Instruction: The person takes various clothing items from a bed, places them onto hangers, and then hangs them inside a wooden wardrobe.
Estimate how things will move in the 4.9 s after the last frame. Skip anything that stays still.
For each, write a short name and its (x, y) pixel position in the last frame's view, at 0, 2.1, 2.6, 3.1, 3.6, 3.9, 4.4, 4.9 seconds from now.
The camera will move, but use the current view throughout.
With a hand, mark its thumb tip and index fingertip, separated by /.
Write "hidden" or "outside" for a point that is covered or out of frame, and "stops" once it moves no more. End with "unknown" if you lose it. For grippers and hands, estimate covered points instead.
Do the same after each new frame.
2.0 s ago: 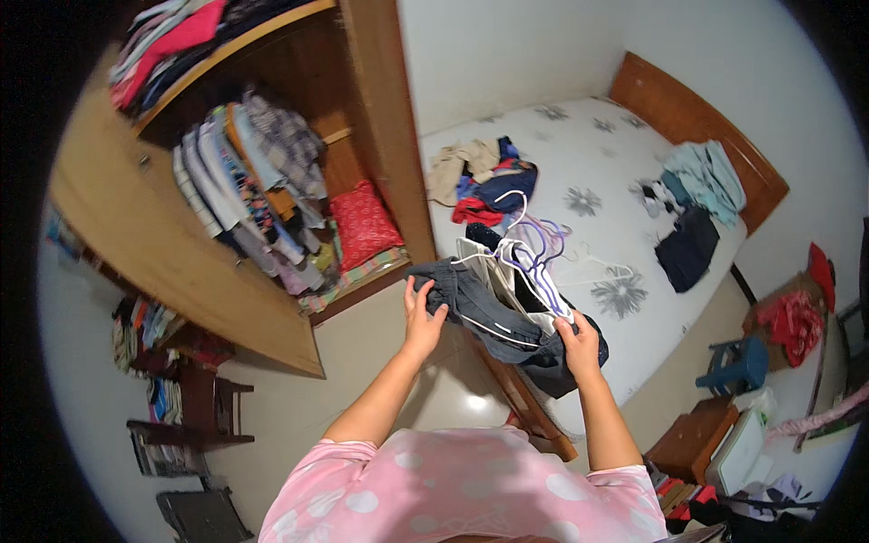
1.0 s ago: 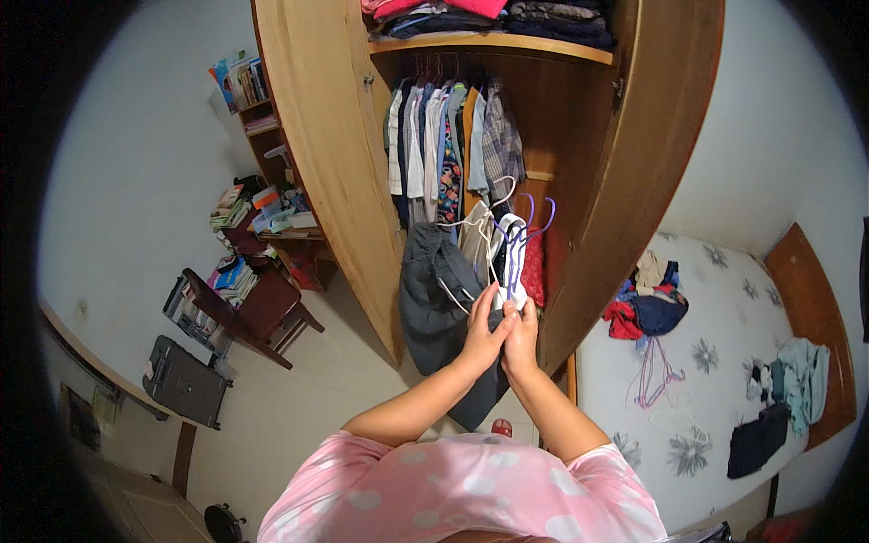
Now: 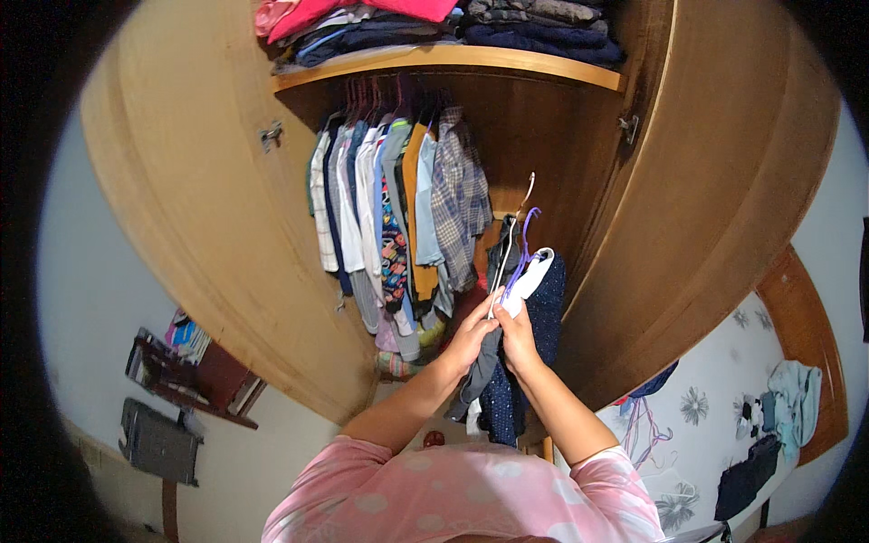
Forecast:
dark grey trousers on a white hanger: (486, 339) (462, 210) (469, 209) (472, 194) (459, 190) (453, 178) hidden hidden
navy dotted shirt and cream garment on purple hangers: (534, 319) (514, 304) (493, 298) (495, 288) (482, 242) (474, 223) (466, 212) (469, 214)
left hand: (495, 322)/(502, 292) (438, 159)/(440, 145) (437, 160)/(441, 144) (447, 153)/(448, 143) (441, 153)/(444, 144) (447, 155)/(448, 145) (446, 156)/(451, 159) (449, 160)/(442, 142)
right hand: (498, 307)/(500, 292) (519, 241)/(519, 233) (501, 240)/(501, 228) (494, 219)/(493, 211) (480, 154)/(480, 151) (471, 127)/(475, 128) (463, 115)/(466, 116) (457, 122)/(461, 129)

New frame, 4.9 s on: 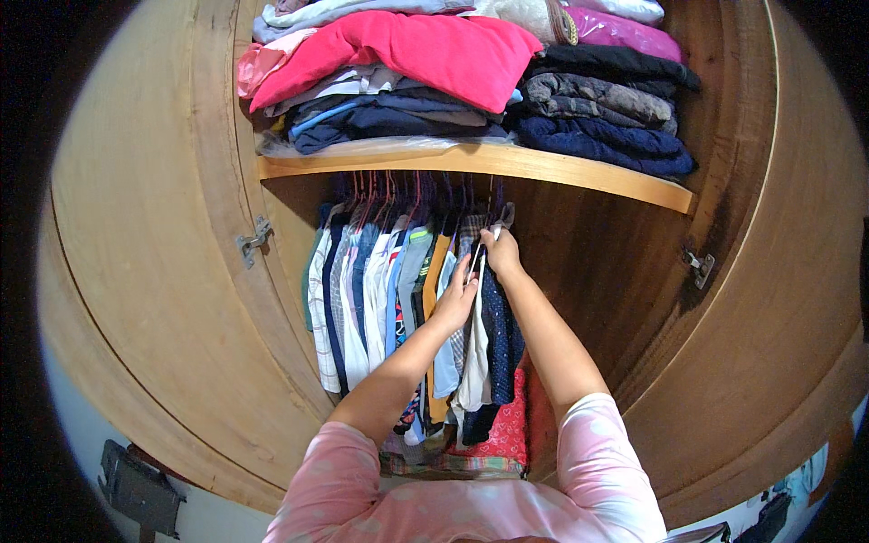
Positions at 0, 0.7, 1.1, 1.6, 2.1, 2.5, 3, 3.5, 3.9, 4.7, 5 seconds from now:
red hooded vest with navy and beige lining: hidden hidden hidden (659, 477) (659, 477) (659, 477) (659, 477) (649, 467) (677, 481) outside outside
left hand: (476, 282)/(467, 257) (475, 287)/(467, 258) (482, 310)/(482, 280) (601, 437)/(614, 427) outside outside (637, 519)/(642, 513) (625, 480)/(613, 461) (651, 522)/(652, 520) (650, 538)/(656, 525) outside
right hand: (485, 230)/(488, 237) (479, 266)/(497, 245) (492, 324)/(512, 292) (594, 449)/(603, 426) outside outside outside outside outside outside unknown

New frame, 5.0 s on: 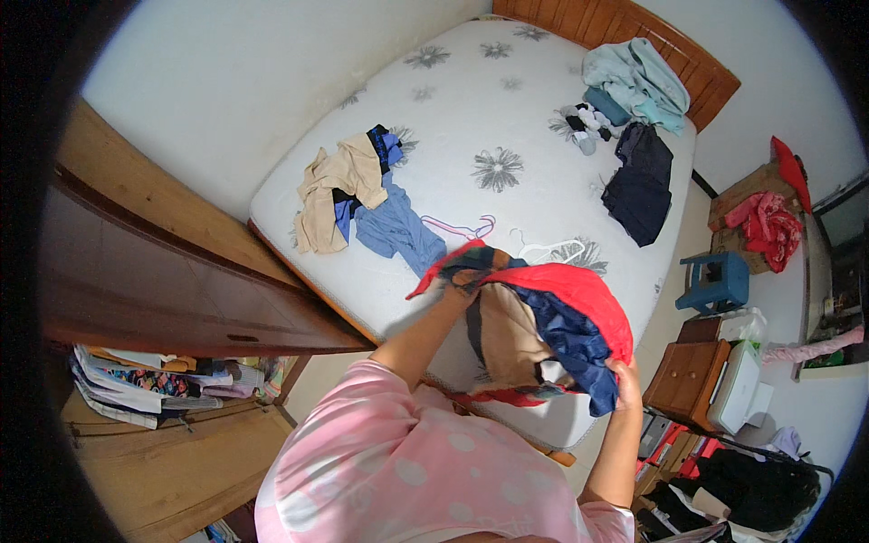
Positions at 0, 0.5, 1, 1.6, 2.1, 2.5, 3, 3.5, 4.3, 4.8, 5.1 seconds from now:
red hooded vest with navy and beige lining: (532, 326) (551, 353) (531, 414) (464, 348) (464, 311) (463, 315) (460, 339) (420, 383) (320, 423) (329, 464) (347, 425)
white plastic hanger: (550, 252) (550, 252) (550, 252) (550, 252) (539, 265) (540, 288) (579, 319) (472, 436) (394, 452) (387, 433) (390, 429)
left hand: (487, 286)/(486, 270) (497, 312)/(488, 272) (493, 339)/(495, 335) (419, 330)/(425, 335) (413, 323)/(419, 328) (419, 329)/(420, 331) (421, 314)/(423, 310) (411, 335)/(412, 317) (379, 414)/(405, 408) (370, 425)/(389, 424) (386, 424)/(400, 414)
right hand: (610, 363)/(611, 340) (600, 366)/(593, 358) (630, 426)/(636, 394) (525, 328)/(535, 320) (532, 272)/(541, 254) (550, 290)/(557, 279) (596, 316)/(598, 320) (513, 396)/(517, 397) (451, 394)/(453, 392) (456, 372)/(453, 380) (462, 374)/(462, 378)

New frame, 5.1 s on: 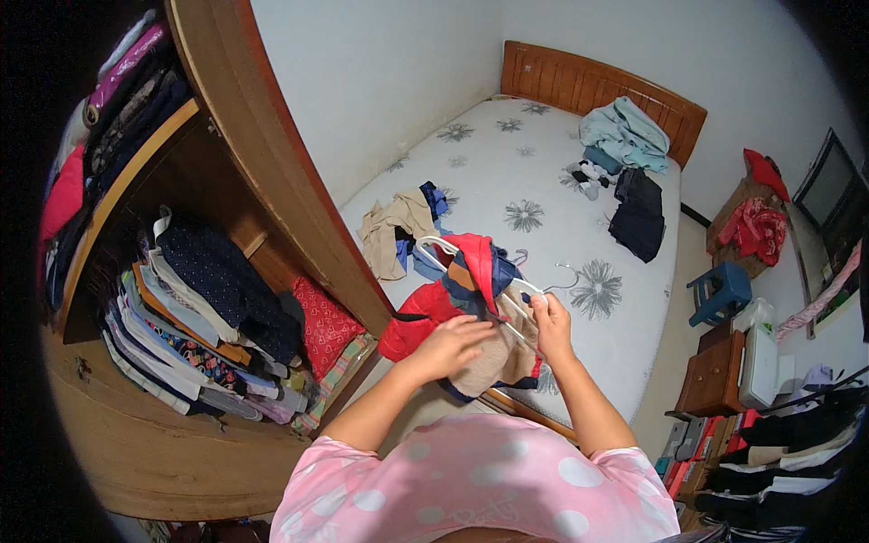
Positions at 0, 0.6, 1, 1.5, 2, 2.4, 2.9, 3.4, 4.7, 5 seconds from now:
red hooded vest with navy and beige lining: (462, 315) (491, 329) (483, 312) (459, 311) (509, 294) (511, 279) (491, 290) (516, 333) (591, 359) (588, 350)
white plastic hanger: (502, 296) (545, 304) (531, 267) (514, 270) (492, 258) (495, 243) (496, 275) (545, 286) (612, 315) (607, 306)
left hand: (477, 349)/(490, 335) (482, 292)/(477, 276) (452, 262)/(442, 255) (427, 271)/(415, 265) (417, 274)/(407, 268) (436, 261)/(428, 255) (434, 278)/(423, 273) (459, 303)/(421, 267) (550, 376)/(541, 363) (541, 386)/(539, 374)
right hand: (535, 299)/(533, 310) (552, 294)/(552, 295) (603, 320)/(607, 318) (519, 308)/(518, 307) (599, 257)/(593, 255) (550, 317)/(552, 294) (559, 304)/(568, 253) (589, 310)/(596, 294) (625, 328)/(630, 323) (621, 318)/(628, 308)

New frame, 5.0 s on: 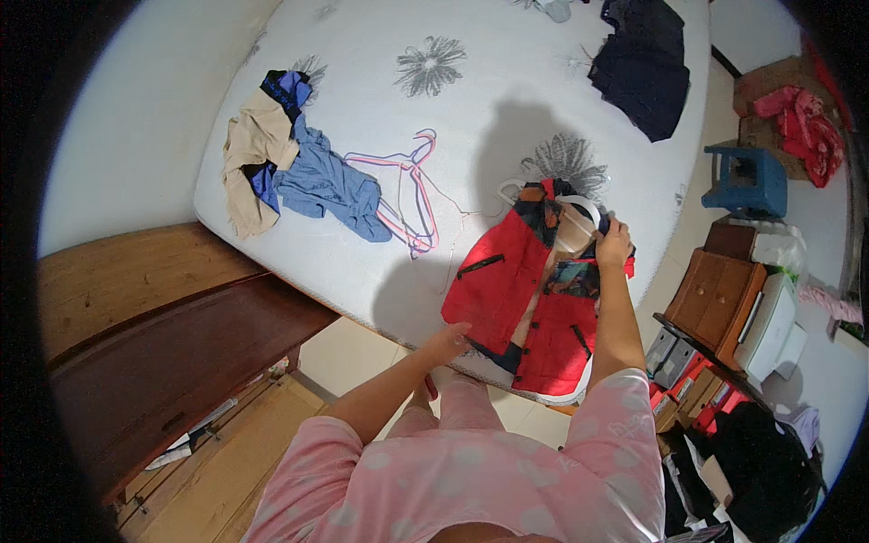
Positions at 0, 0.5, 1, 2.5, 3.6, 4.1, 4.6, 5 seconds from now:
pale pink wire hanger: (445, 228) (445, 228) (445, 230) (433, 288) (429, 294) (465, 287) (441, 279) (639, 310)
light blue garment: (330, 183) (330, 183) (330, 183) (330, 183) (324, 181) (301, 235) (365, 369) (426, 348)
left hand: (467, 346)/(467, 324) (433, 328)/(432, 318) (411, 351)/(411, 344) (346, 239)/(362, 239) (376, 205)/(369, 204) (305, 256)/(310, 237) (315, 363)/(313, 334) (307, 312)/(308, 297)
right hand: (598, 232)/(610, 217) (484, 241)/(485, 235) (457, 259)/(465, 255) (479, 303)/(478, 296) (449, 288)/(443, 290) (458, 276)/(449, 279) (428, 318)/(437, 306) (651, 296)/(671, 299)

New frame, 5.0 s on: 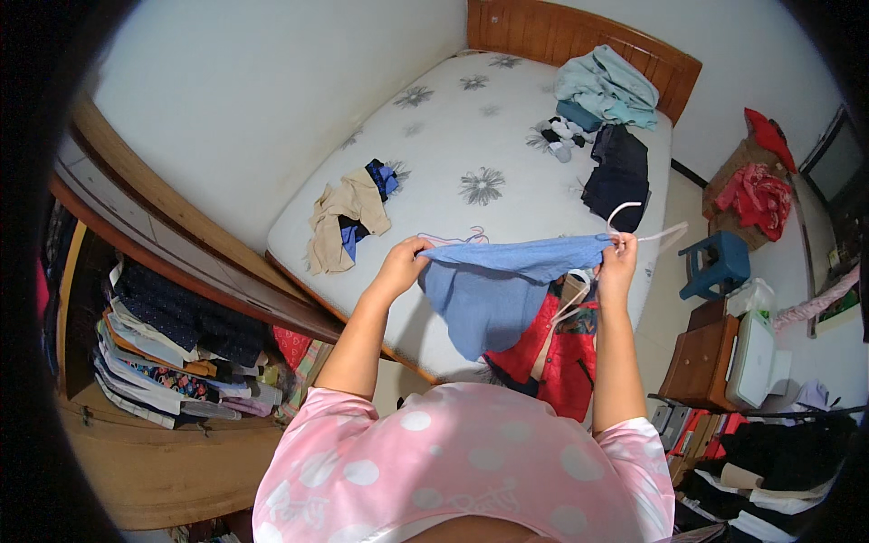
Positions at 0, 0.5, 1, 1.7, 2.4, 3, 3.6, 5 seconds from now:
pale pink wire hanger: (608, 271) (606, 268) (525, 266) (562, 284) (534, 277) (546, 275) (556, 278) (526, 307)
light blue garment: (496, 285) (484, 266) (491, 302) (523, 315) (485, 271) (494, 324) (485, 294) (453, 288)
left hand: (427, 258)/(432, 250) (431, 215)/(438, 221) (499, 260)/(506, 261) (514, 300)/(520, 288) (476, 228)/(485, 220) (509, 291)/(508, 268) (466, 238)/(466, 238) (433, 223)/(440, 230)
right hand: (605, 243)/(614, 239) (599, 251)/(605, 251) (503, 276)/(509, 263) (539, 277)/(537, 277) (513, 282)/(513, 271) (516, 277)/(517, 277) (531, 290)/(540, 279) (556, 295)/(550, 289)

